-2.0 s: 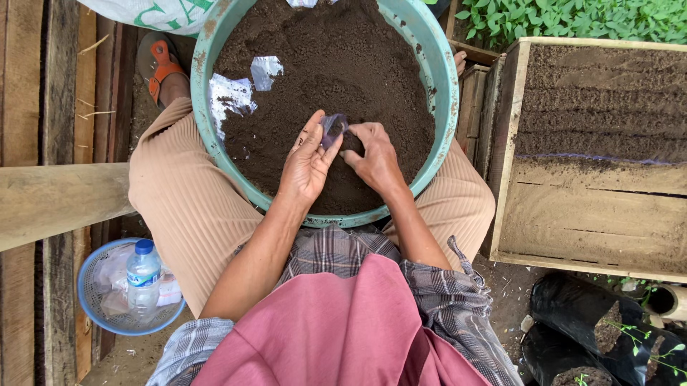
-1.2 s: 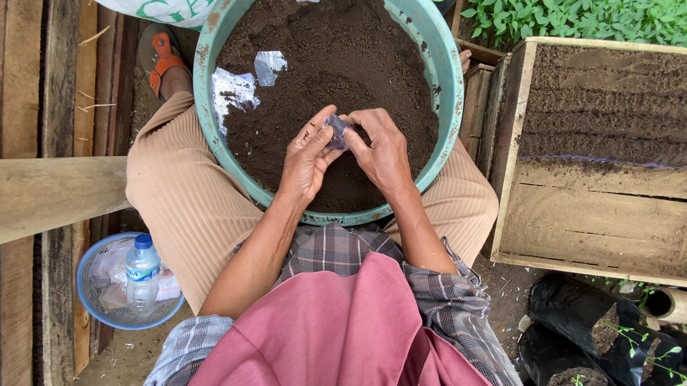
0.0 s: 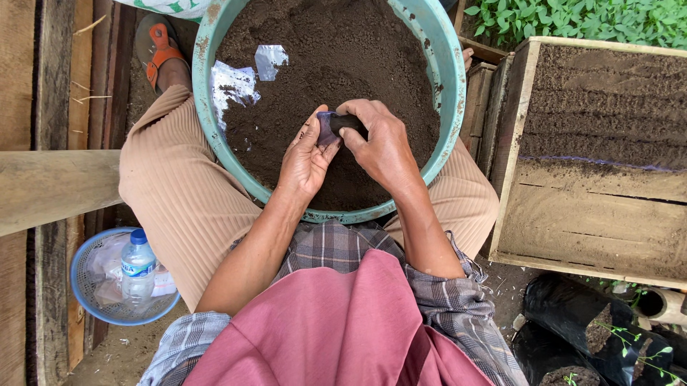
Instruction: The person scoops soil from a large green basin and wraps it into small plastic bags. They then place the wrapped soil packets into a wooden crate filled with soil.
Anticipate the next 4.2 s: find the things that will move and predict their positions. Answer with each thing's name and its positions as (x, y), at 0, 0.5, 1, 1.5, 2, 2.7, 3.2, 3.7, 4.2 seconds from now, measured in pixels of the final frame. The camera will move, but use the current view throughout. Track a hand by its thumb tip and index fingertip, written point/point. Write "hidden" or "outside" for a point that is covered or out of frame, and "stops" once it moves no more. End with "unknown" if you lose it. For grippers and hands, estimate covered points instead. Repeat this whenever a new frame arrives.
small purple plastic bag: (328, 127) (327, 124) (337, 131) (359, 127) (585, 155) outside hidden hidden hidden
small purple plastic bag: (270, 61) (270, 61) (270, 61) (270, 61) (257, 61) (284, 85) (335, 105) (391, 122) (379, 150)
left hand: (316, 121)/(321, 110) (316, 120)/(316, 106) (329, 127)/(333, 114) (334, 122)/(337, 101) (256, 65)/(258, 45) (284, 89)/(278, 56) (340, 106)/(337, 101) (395, 117)/(390, 115) (375, 129)/(371, 138)
right hand: (345, 129)/(337, 110) (346, 149)/(349, 122) (352, 124)/(343, 114) (354, 122)/(357, 111) (586, 160)/(589, 149) outside outside (503, 133)/(501, 127) (396, 146)/(394, 150)

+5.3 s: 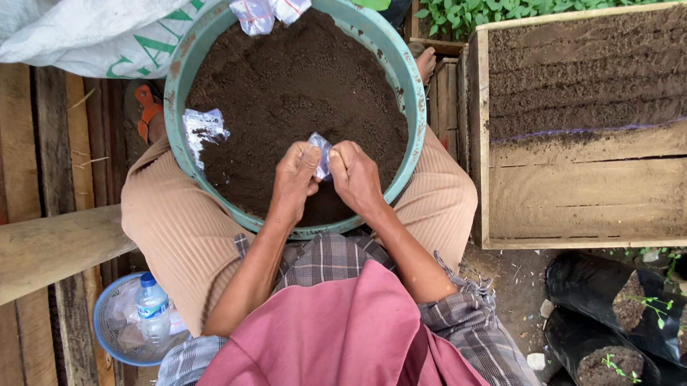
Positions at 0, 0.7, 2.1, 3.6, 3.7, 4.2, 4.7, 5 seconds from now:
small purple plastic bag: (320, 157) (302, 155) (316, 151) (310, 151) (307, 150) (293, 140) stops
left hand: (317, 147)/(320, 157) (305, 147)/(299, 148) (310, 152)/(309, 153) (291, 147)/(290, 135) (288, 144)/(295, 134) (281, 138)/(280, 124) (292, 142)/(296, 131) (289, 142)/(291, 132)
right hand: (333, 153)/(333, 159) (323, 150)/(315, 147) (319, 137)/(335, 133) (319, 140)/(315, 137) (315, 137)/(308, 133) (316, 152)/(312, 140) (304, 137)/(292, 130) (321, 154)/(317, 136)

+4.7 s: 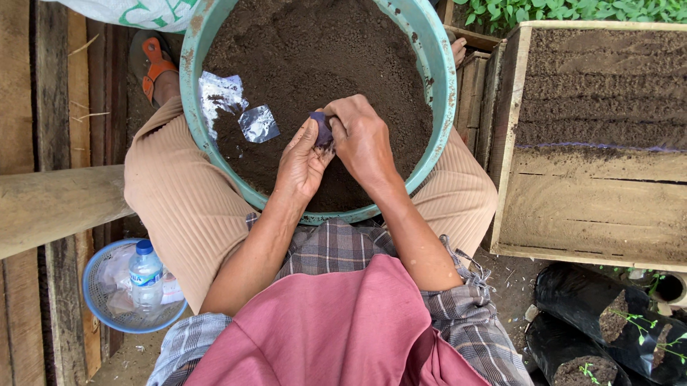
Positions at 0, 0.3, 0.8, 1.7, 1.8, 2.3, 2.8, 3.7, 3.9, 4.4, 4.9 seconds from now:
small purple plastic bag: (321, 129) (320, 127) (337, 131) (397, 140) (414, 139) (678, 159) outside hidden hidden hidden hidden
small purple plastic bag: (259, 124) (259, 124) (259, 124) (267, 121) (261, 122) (262, 109) (239, 105) (248, 105) (270, 101) (267, 120) (259, 118)
left hand: (316, 123)/(319, 112) (313, 123)/(314, 111) (330, 131)/(332, 117) (265, 126)/(260, 119) (260, 127)/(258, 123) (262, 111)/(249, 89) (246, 114)/(229, 93) (250, 107)/(233, 86) (268, 103)/(255, 79) (264, 122)/(247, 104) (256, 121)/(239, 102)
right hand: (334, 121)/(323, 112) (345, 140)/(343, 120) (356, 112)/(350, 95) (392, 138)/(394, 123) (410, 138)/(413, 123) (672, 159)/outside outside outside (661, 162)/(669, 157) (509, 155)/(506, 149) (536, 153)/(519, 149)

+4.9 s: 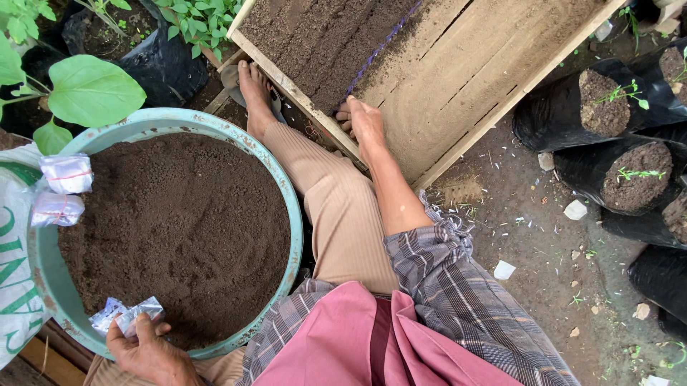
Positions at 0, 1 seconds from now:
right hand: (350, 99)/(341, 107) (366, 78)/(357, 82)

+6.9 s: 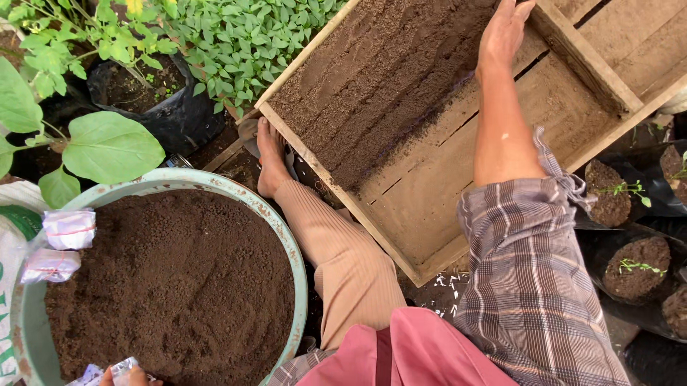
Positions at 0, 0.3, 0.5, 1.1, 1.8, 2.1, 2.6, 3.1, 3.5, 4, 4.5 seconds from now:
small purple plastic bag: hidden hidden (136, 365) (185, 360) (181, 375) (203, 367) outside outside outside outside (203, 385)
right hand: outside (484, 14)/outside (447, 24)/outside (201, 351)/(190, 340) (195, 381)/(198, 379) (216, 349)/(210, 346) outside outside outside outside (221, 375)/(216, 372)

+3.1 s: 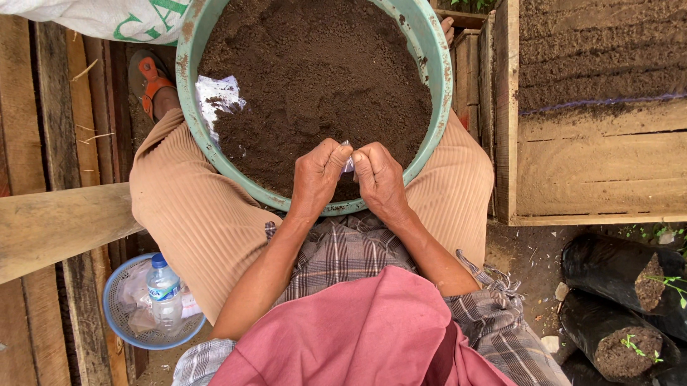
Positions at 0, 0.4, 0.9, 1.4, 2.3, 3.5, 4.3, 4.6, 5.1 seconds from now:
small purple plastic bag: (348, 159) (345, 153) (344, 144) (344, 150) (349, 146) (354, 152) (352, 159) (356, 144) (353, 145)
left hand: (346, 146)/(347, 162) (339, 144)/(338, 140) (332, 147)/(324, 129) (330, 142)/(325, 124) (337, 146)/(337, 133) (351, 152)/(351, 151) (340, 147)/(347, 155) (337, 143)/(339, 146) (346, 153)/(344, 150)
right hand: (359, 153)/(355, 164) (367, 151)/(359, 146) (359, 150)/(360, 153) (361, 155)/(364, 147) (358, 151)/(362, 156) (364, 146)/(363, 153) (366, 150)/(357, 144) (364, 148)/(369, 155) (352, 156)/(363, 164)

